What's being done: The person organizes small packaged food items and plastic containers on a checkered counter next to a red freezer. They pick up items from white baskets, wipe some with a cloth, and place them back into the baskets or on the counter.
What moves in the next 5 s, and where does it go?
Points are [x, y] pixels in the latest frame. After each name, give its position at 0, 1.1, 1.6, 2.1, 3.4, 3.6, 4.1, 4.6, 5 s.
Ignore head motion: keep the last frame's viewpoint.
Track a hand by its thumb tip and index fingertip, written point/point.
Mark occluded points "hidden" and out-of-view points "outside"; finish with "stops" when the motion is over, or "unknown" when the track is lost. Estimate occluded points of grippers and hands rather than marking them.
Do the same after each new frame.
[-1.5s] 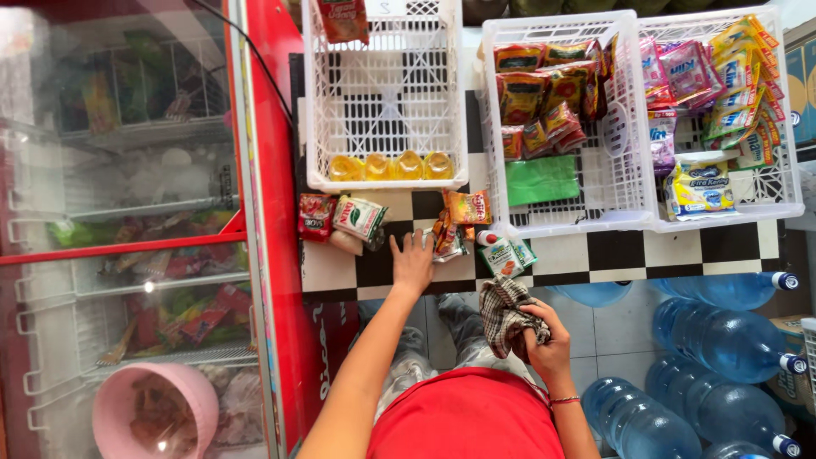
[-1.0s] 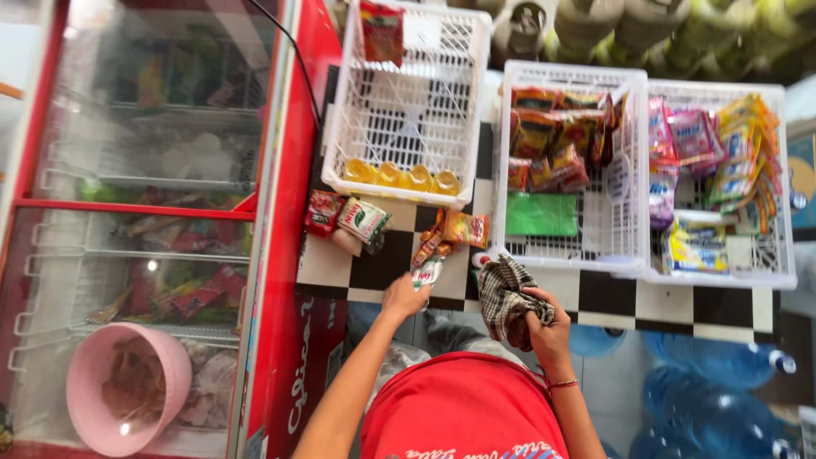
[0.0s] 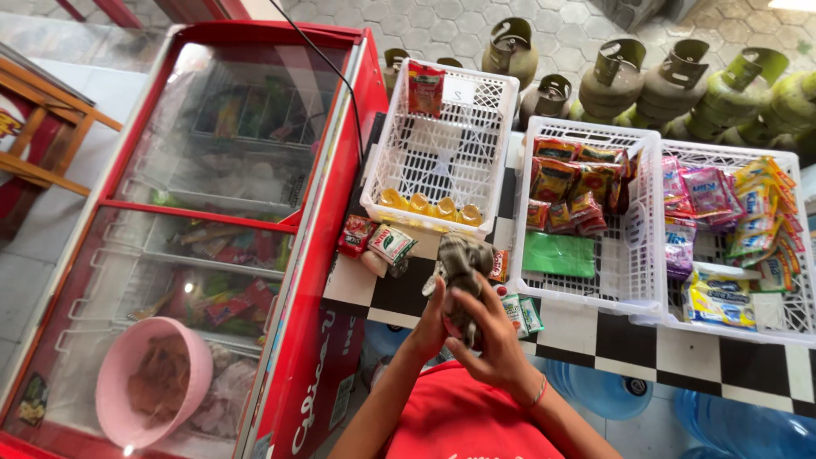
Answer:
checkered cloth: [464, 280] [495, 340] [500, 327] [466, 284] [485, 355] [482, 347] [441, 294] [458, 289] [489, 281]
white and green Daun packet: [436, 283] [469, 288] [453, 322] [437, 306] [450, 316] [455, 305] [412, 283] [438, 327] [408, 310]
left hand: [437, 278]/[479, 279] [472, 304]/[449, 278] [445, 300]/[462, 285] [447, 296]/[466, 287] [441, 269]/[431, 271] [450, 274]/[442, 257] [409, 283]/[424, 267] [424, 287]/[431, 265] [411, 286]/[390, 262]
right hand: [452, 338]/[458, 293] [483, 307]/[473, 297] [475, 318]/[472, 301] [460, 315]/[461, 276] [484, 322]/[468, 354] [486, 317]/[467, 333] [448, 314]/[444, 278] [464, 296]/[459, 263] [499, 273]/[497, 253]

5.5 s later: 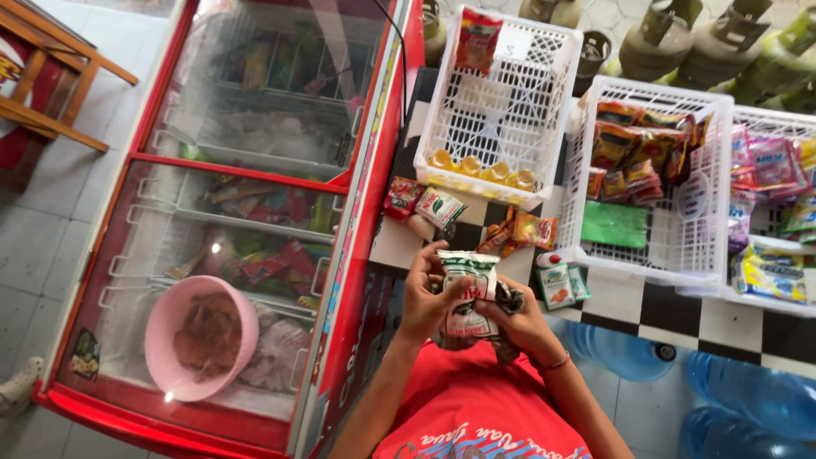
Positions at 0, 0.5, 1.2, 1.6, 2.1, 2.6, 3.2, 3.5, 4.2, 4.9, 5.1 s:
checkered cloth: [507, 319] [464, 269] [461, 370] [480, 278] [471, 279] [471, 279] [471, 279] [472, 271] [496, 273] [428, 261] [444, 263]
white and green Daun packet: [467, 296] [410, 276] [436, 298] [412, 227] [466, 151] [456, 80] stops
white and green Daun packet: [440, 208] [440, 208] [440, 208] [440, 208] [440, 208] [440, 208] [440, 208] [434, 214] [418, 241] [405, 281] [412, 275]
left hand: [464, 283]/[446, 248] [398, 273]/[416, 276] [426, 275]/[430, 254] [398, 210]/[404, 222] [462, 148]/[458, 145] [450, 111]/[450, 93] [421, 170]/[413, 164] [441, 233]/[424, 196] [409, 249]/[421, 248] [409, 280]/[431, 279] [405, 279]/[429, 288]
right hand: [477, 305]/[475, 287] [456, 288]/[461, 257] [462, 327]/[441, 308] [469, 278]/[485, 256] [472, 184]/[471, 174] [458, 103]/[457, 98] [491, 119]/[491, 113] [458, 264]/[456, 236] [491, 263]/[503, 240] [417, 299]/[419, 266] [431, 297]/[443, 253]

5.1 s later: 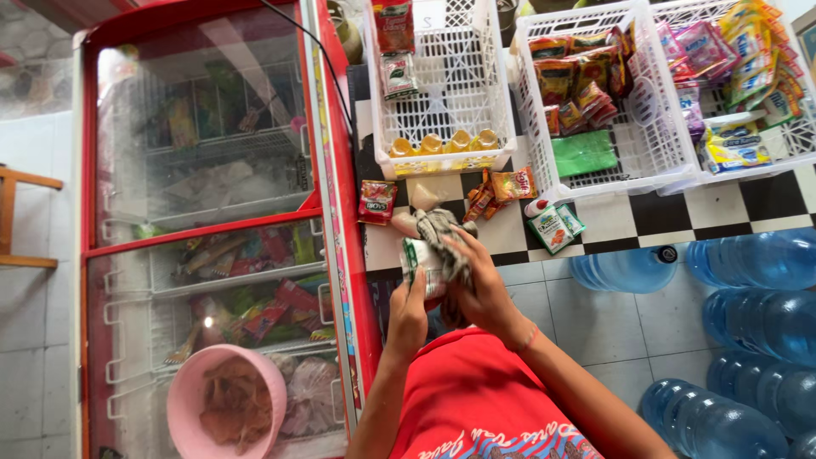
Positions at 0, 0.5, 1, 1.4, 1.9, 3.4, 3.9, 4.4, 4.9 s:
checkered cloth: [444, 245] [481, 315] [520, 246] [447, 254] [449, 276] [495, 257] [504, 255] [473, 226] [467, 216]
white and green Daun packet: [422, 265] [474, 265] [448, 277] [429, 281] [416, 242] [446, 305] [472, 280] [440, 285] [461, 237]
left hand: [417, 271]/[441, 271] [469, 287]/[433, 236] [436, 266]/[442, 237] [422, 262]/[446, 249] [406, 261]/[436, 249] [447, 302]/[456, 301] [472, 283]/[483, 283] [444, 295]/[440, 281] [451, 236]/[440, 214]
right hand: [448, 279]/[445, 234] [485, 288]/[473, 271] [506, 256]/[516, 245] [440, 312]/[440, 270] [448, 317]/[441, 280] [491, 267]/[487, 237] [504, 251]/[500, 233] [492, 222]/[500, 215] [479, 245]/[470, 231]

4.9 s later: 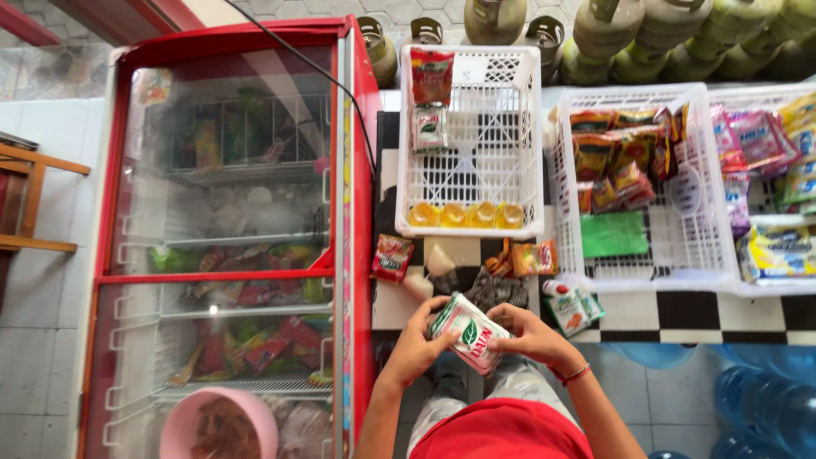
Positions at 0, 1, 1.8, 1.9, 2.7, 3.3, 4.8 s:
checkered cloth: [497, 291] [497, 291] [497, 291] [497, 291] [477, 296] [479, 299] [497, 292]
white and green Daun packet: [469, 333] [420, 113] [422, 119] stops
red Saori sauce packet: [391, 258] [391, 258] [391, 258] [391, 258] [391, 253] [365, 272] [470, 321]
left hand: [459, 334]/[451, 303] [423, 174]/[401, 153] [396, 192]/[388, 164] [396, 191]/[384, 173] [402, 268]/[375, 242] [368, 272]/[338, 259] [437, 357]/[459, 296]
right hand: [487, 343]/[480, 321] [425, 141]/[432, 114] [451, 248]/[448, 218] [456, 256]/[453, 225] [482, 309]/[485, 286] [480, 316]/[462, 288] [487, 324]/[484, 294]

